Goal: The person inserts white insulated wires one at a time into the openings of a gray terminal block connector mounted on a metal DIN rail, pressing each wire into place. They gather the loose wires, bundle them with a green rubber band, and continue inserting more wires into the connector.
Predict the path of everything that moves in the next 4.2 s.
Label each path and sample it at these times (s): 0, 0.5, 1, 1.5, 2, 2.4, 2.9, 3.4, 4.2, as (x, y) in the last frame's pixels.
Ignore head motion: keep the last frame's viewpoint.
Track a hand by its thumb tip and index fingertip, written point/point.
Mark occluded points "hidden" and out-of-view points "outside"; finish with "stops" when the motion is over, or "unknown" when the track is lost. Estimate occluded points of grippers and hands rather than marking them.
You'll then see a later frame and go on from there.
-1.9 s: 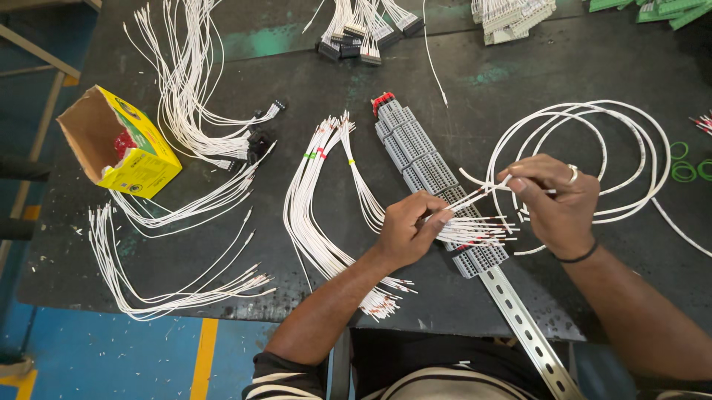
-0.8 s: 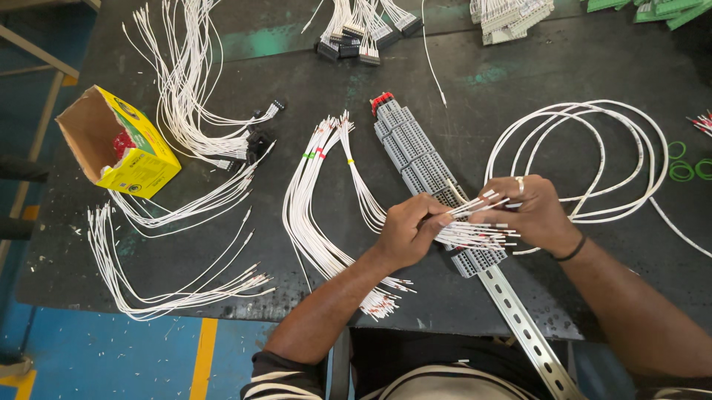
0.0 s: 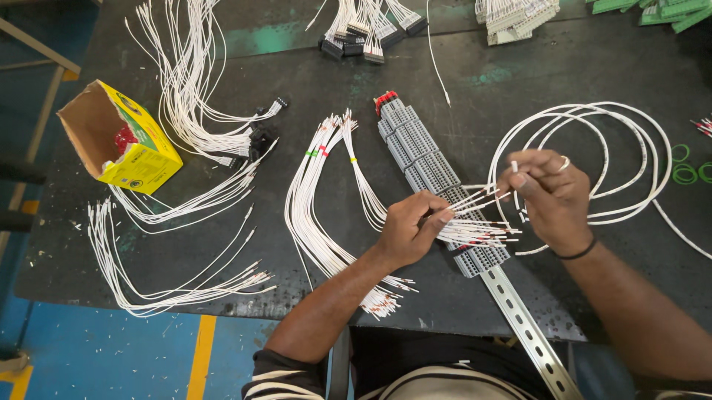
right hand: (516, 180)/(511, 172) (526, 177)/(528, 168) (517, 191)/(511, 181) (515, 190)/(508, 182) (517, 189)/(510, 179) (501, 200)/(494, 193) (492, 201)/(490, 197) (514, 183)/(510, 165) (513, 182)/(514, 178)

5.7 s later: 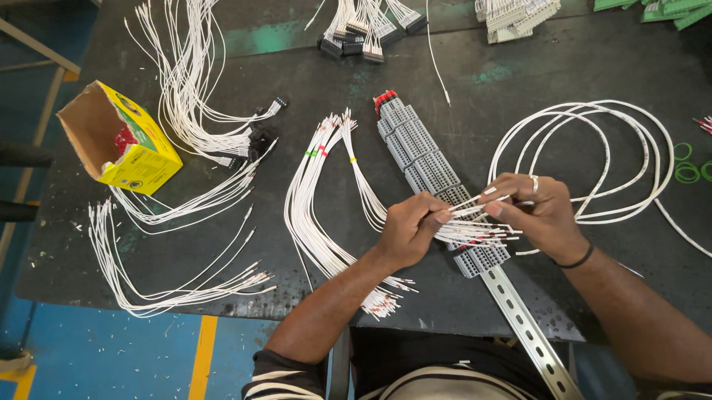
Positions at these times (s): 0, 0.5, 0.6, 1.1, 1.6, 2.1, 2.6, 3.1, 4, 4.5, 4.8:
right hand: (491, 209)/(486, 203) (511, 180)/(502, 172) (514, 175)/(504, 165) (516, 185)/(514, 179) (512, 193)/(505, 185) (512, 194)/(505, 186) (510, 191)/(505, 185) (508, 190)/(504, 182) (514, 191)/(508, 186) (531, 187)/(500, 184) (513, 199)/(498, 190)

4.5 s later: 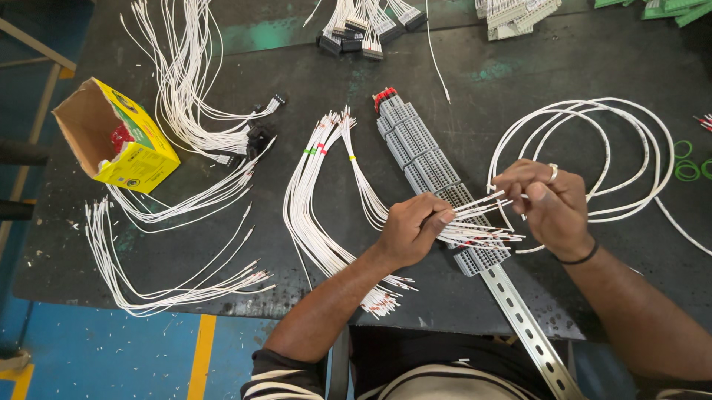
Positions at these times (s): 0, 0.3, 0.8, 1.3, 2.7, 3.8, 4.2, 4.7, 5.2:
right hand: (534, 184)/(502, 181) (516, 196)/(501, 187) (525, 181)/(494, 182) (513, 175)/(507, 166) (504, 199)/(499, 179) (510, 177)/(501, 166) (515, 170)/(505, 162) (531, 176)/(523, 169) (517, 192)/(506, 184)

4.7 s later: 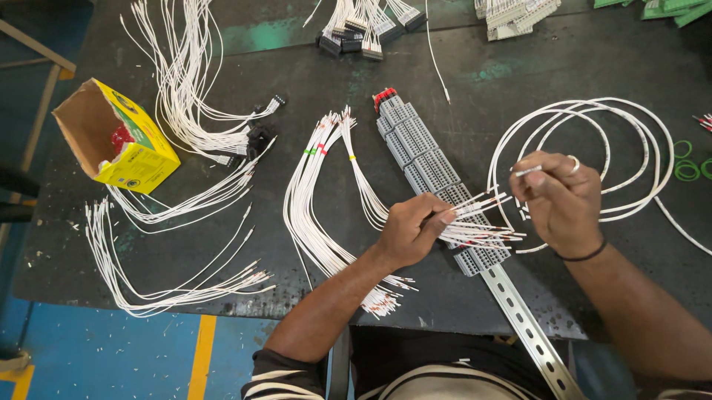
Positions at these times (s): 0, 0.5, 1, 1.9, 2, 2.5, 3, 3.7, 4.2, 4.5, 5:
white wire bundle with yellow band: (453, 229) (456, 230) (455, 232) (454, 228) (453, 228) (453, 229) (456, 230) (451, 222) (444, 214) (439, 206) (447, 232)
left hand: (449, 214)/(448, 213) (453, 217)/(450, 214) (453, 218)/(448, 215) (450, 216)/(447, 213) (451, 216)/(448, 213) (451, 216)/(446, 213) (453, 217)/(450, 214) (441, 211)/(447, 202) (431, 204)/(421, 180) (436, 214)/(415, 179) (452, 245)/(451, 211)
right hand: (532, 177)/(525, 169) (519, 192)/(508, 185) (530, 169)/(524, 150) (526, 178)/(526, 171) (527, 180)/(527, 169) (518, 185)/(517, 174) (500, 198)/(503, 176) (523, 160)/(511, 161) (450, 204)/(436, 182) (472, 172)/(439, 182) (532, 141)/(486, 162)

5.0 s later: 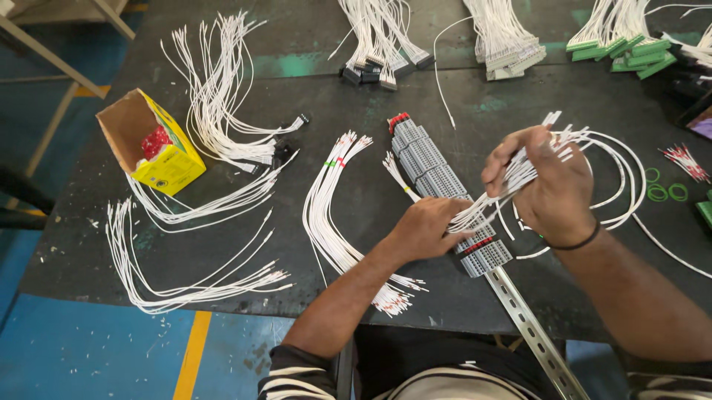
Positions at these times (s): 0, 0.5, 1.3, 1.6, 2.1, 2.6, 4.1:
white wire bundle with yellow band: (469, 218) (457, 209) (452, 211) (463, 211) (475, 207) (507, 242) (496, 224)
left hand: (470, 235)/(470, 206) (463, 221)/(463, 199) (449, 221)/(448, 202) (450, 219)/(455, 205) (478, 219)/(483, 187) (495, 257)/(509, 247) (513, 266)/(494, 218)
right hand: (544, 135)/(506, 155) (465, 184)/(444, 197) (456, 196)/(436, 184) (475, 171)/(457, 164) (473, 187)/(442, 151) (511, 166)/(493, 198) (520, 136)/(471, 177)

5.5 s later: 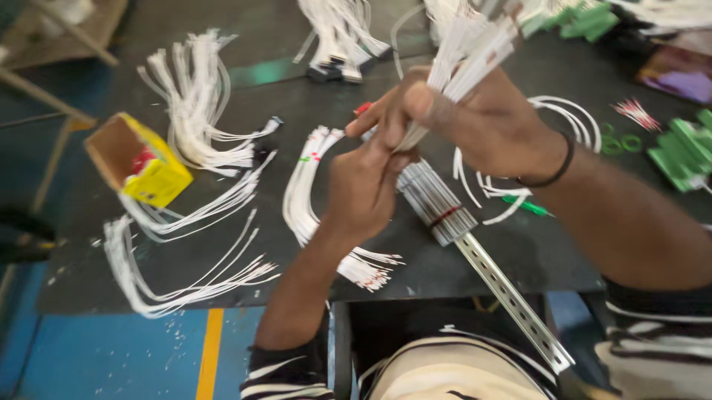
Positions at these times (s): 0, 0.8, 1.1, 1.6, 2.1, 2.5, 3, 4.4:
white wire bundle with yellow band: (417, 128) (416, 190) (413, 192) (416, 202) (401, 198) (403, 212) (406, 198) (445, 219)
green rubber band: hidden hidden hidden (430, 203) (428, 218) (433, 209) (449, 214) (434, 238)
left hand: (402, 153)/(410, 134) (413, 197)/(417, 209) (412, 197)/(416, 208) (432, 211)/(433, 197) (420, 201)/(419, 203) (416, 207)/(416, 204) (417, 206)/(415, 197) (448, 224)/(441, 221)
right hand: (427, 98)/(407, 139) (586, 120)/(586, 119) (593, 134)/(596, 137) (444, 204)/(443, 195) (439, 241)/(437, 246) (444, 206)/(435, 200) (444, 219)/(429, 205) (451, 272)/(440, 261)

